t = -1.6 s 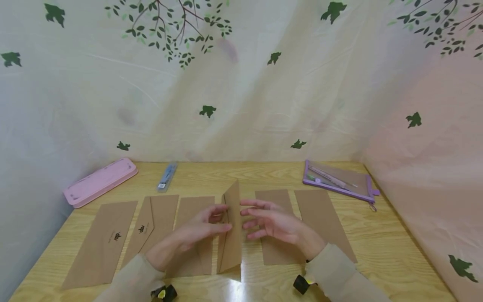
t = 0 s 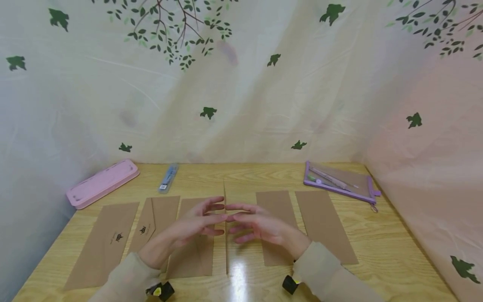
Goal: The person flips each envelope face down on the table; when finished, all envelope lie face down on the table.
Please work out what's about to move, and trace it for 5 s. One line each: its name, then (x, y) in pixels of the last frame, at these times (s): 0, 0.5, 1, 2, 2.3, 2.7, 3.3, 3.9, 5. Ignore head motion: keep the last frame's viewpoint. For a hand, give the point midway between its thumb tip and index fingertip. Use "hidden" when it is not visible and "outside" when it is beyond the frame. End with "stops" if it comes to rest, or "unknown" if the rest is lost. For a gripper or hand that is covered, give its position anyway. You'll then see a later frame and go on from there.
brown paper envelope: (226, 228) (231, 226) (234, 227) (237, 229) stops
left hand: (226, 206) (223, 208) (221, 212) (220, 219) (217, 220) (215, 220) (187, 206) (186, 210) (186, 213)
right hand: (230, 213) (236, 211) (243, 206) (253, 204) (253, 204) (254, 204) (227, 203) (213, 208) (211, 209)

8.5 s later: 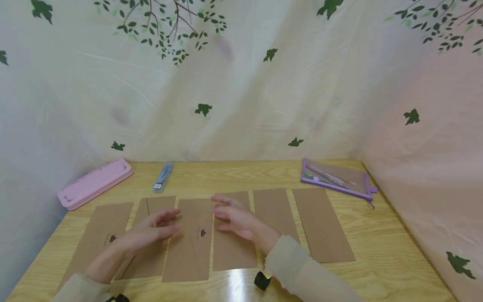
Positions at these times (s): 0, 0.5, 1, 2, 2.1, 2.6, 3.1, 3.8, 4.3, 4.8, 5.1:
left hand: (181, 218) (181, 219) (185, 219) (189, 215) (190, 215) (189, 210) (184, 208) (179, 209) (176, 209) (172, 215) (172, 218)
right hand: (212, 204) (212, 203) (211, 197) (199, 201) (199, 202) (196, 203) (193, 204) (196, 206) (198, 206) (202, 206) (204, 206)

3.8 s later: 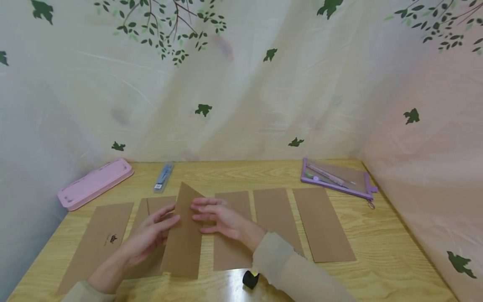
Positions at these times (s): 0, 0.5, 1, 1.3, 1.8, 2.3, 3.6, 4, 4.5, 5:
left hand: (179, 209) (176, 209) (173, 215) (173, 218) (174, 222) (171, 220) (153, 213) (143, 215) (131, 221) (130, 223)
right hand: (196, 206) (198, 206) (202, 206) (205, 206) (207, 206) (207, 206) (178, 222) (166, 228) (161, 231) (163, 230)

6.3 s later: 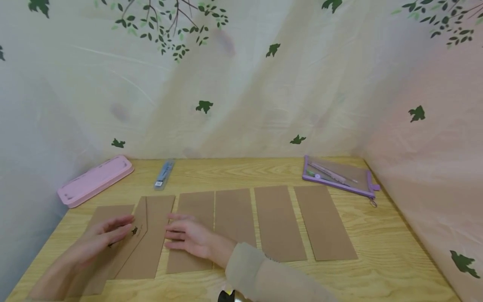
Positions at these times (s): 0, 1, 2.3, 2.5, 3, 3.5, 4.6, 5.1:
left hand: (132, 221) (143, 225) (144, 215) (141, 216) (132, 217) (123, 226) (101, 224) (92, 231)
right hand: (167, 222) (163, 215) (152, 217) (158, 218) (163, 217) (171, 215) (150, 222) (123, 234)

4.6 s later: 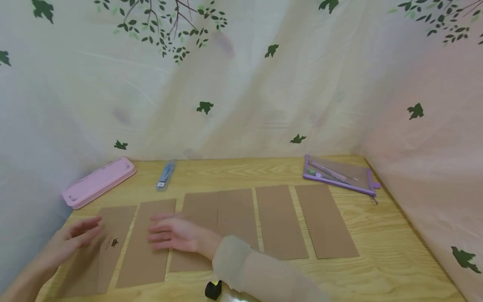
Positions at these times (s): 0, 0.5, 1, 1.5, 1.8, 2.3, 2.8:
brown paper envelope: (99, 249) (99, 249) (98, 250) (98, 250) (99, 248) (102, 247) (110, 245)
left hand: (105, 225) (95, 232) (94, 235) (94, 234) (94, 234) (97, 233) (110, 231)
right hand: (152, 223) (126, 235) (124, 235) (126, 234) (126, 233) (126, 230) (123, 226)

